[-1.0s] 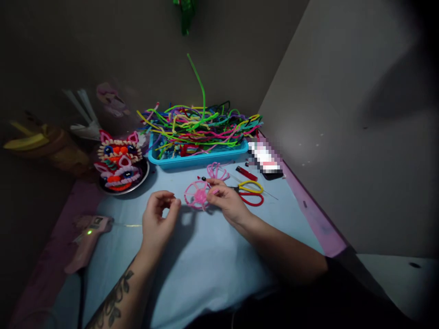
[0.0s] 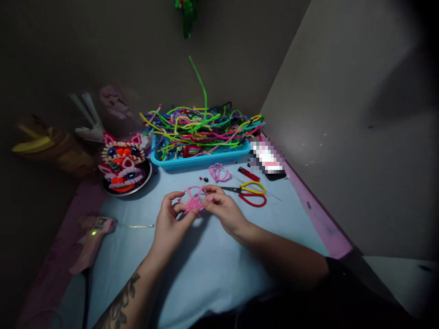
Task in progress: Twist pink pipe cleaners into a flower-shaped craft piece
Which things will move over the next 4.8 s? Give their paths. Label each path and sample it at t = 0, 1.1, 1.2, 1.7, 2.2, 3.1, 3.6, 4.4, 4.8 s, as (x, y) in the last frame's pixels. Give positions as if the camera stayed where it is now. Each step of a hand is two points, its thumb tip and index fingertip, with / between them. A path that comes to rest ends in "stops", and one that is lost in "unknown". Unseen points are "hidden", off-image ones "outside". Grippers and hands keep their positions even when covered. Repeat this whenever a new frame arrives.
left hand: (199, 209)/(184, 196) (200, 208)/(187, 197) (201, 208)/(187, 197) (200, 209)/(187, 197) (200, 209)/(189, 197) (199, 209)/(189, 198) (204, 215)/(192, 199) (189, 206)/(180, 195) (204, 209)/(188, 195)
right hand: (201, 202)/(203, 208) (203, 205)/(197, 204) (201, 205)/(196, 205) (203, 205)/(199, 207) (203, 205)/(201, 207) (204, 210)/(201, 211) (202, 207)/(202, 200) (207, 199)/(210, 204) (204, 203)/(205, 207)

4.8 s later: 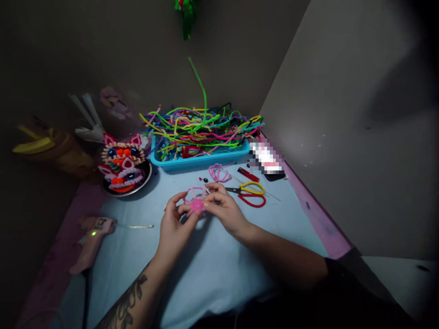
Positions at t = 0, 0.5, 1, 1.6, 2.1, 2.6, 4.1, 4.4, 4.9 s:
pink pipe cleaner flower piece: (197, 202) (196, 202) (194, 202) (197, 202) (196, 203) (196, 203) (178, 194) (177, 193) (170, 194)
long pink pipe cleaner: hidden hidden hidden hidden hidden hidden hidden (230, 94) (241, 106)
left hand: (203, 210)/(188, 195) (200, 208)/(184, 197) (198, 207)/(183, 197) (199, 210)/(187, 200) (199, 207)/(184, 195) (198, 207)/(186, 197) (176, 199)/(168, 188) (171, 199)/(166, 184) (168, 200)/(167, 188)
right hand: (203, 204)/(205, 208) (204, 203)/(203, 204) (205, 204)/(199, 203) (202, 204)/(204, 210) (204, 201)/(202, 202) (203, 203)/(204, 207) (202, 158)/(204, 157) (216, 106)/(219, 110) (234, 104)/(230, 103)

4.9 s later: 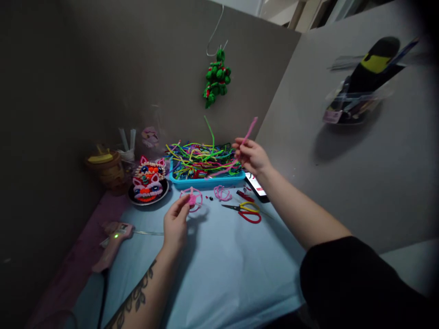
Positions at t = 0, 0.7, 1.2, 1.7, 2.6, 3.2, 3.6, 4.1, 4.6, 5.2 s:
pink pipe cleaner flower piece: (192, 199) (199, 202) (201, 201) (198, 200) (199, 205) stops
long pink pipe cleaner: (242, 145) (217, 208) (216, 210) (214, 208) (235, 189) (238, 192) (239, 194) stops
left hand: (192, 202)/(189, 196) (202, 209)/(203, 206) (201, 208)/(203, 211) (203, 209)/(204, 209) (195, 210)/(192, 204) (186, 205)/(182, 199) (199, 208)/(199, 201) (199, 205)/(197, 201) (200, 204)/(197, 200) (204, 205)/(198, 199)
right hand: (238, 144)/(236, 143) (217, 207)/(214, 206) (216, 210)/(214, 210) (217, 208)/(215, 209) (209, 205)/(208, 208) (209, 205)/(207, 210) (208, 206)/(205, 210) (210, 204)/(207, 207) stops

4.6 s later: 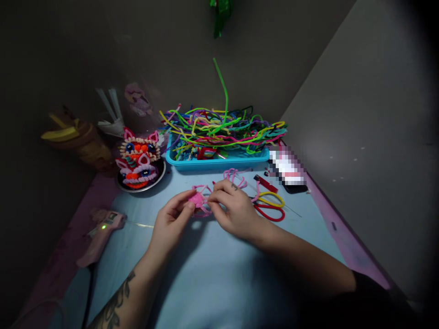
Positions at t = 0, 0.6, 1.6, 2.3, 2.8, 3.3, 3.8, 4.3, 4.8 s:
long pink pipe cleaner: (257, 192) (256, 193) (256, 194) (254, 195) (252, 196) stops

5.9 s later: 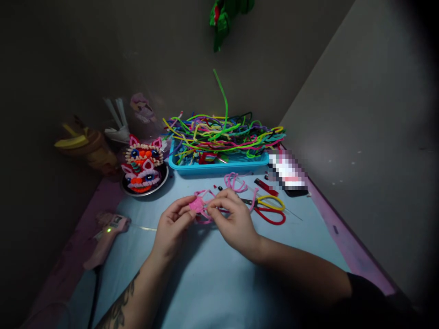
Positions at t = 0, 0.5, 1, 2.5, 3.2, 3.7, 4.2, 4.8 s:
long pink pipe cleaner: (252, 203) (251, 202) (250, 201) (242, 200) (255, 226) (253, 196) stops
left hand: (198, 211)/(195, 198) (201, 212)/(196, 198) (198, 209)/(194, 197) (201, 215)/(203, 206) (199, 210)/(194, 198) (202, 211)/(199, 204) (200, 211)/(193, 207) (202, 210)/(194, 209)

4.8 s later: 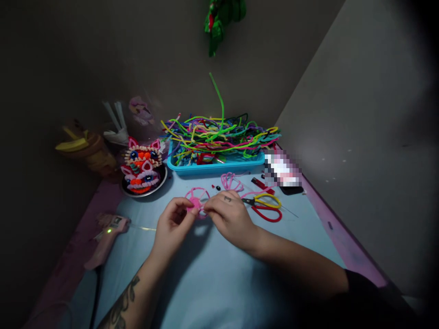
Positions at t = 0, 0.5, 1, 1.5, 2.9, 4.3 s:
long pink pipe cleaner: (247, 195) (246, 192) (246, 186) (221, 185) (209, 202) (188, 246)
left hand: (200, 209)/(192, 208) (198, 209)/(182, 204) (201, 210)/(197, 205) (188, 204)/(184, 199) (190, 203)/(185, 198) (197, 208)/(193, 202)
right hand: (209, 207)/(201, 213) (207, 207)/(201, 211) (208, 203)/(204, 205) (229, 179)/(224, 181) (202, 212)/(206, 209) (210, 203)/(204, 202)

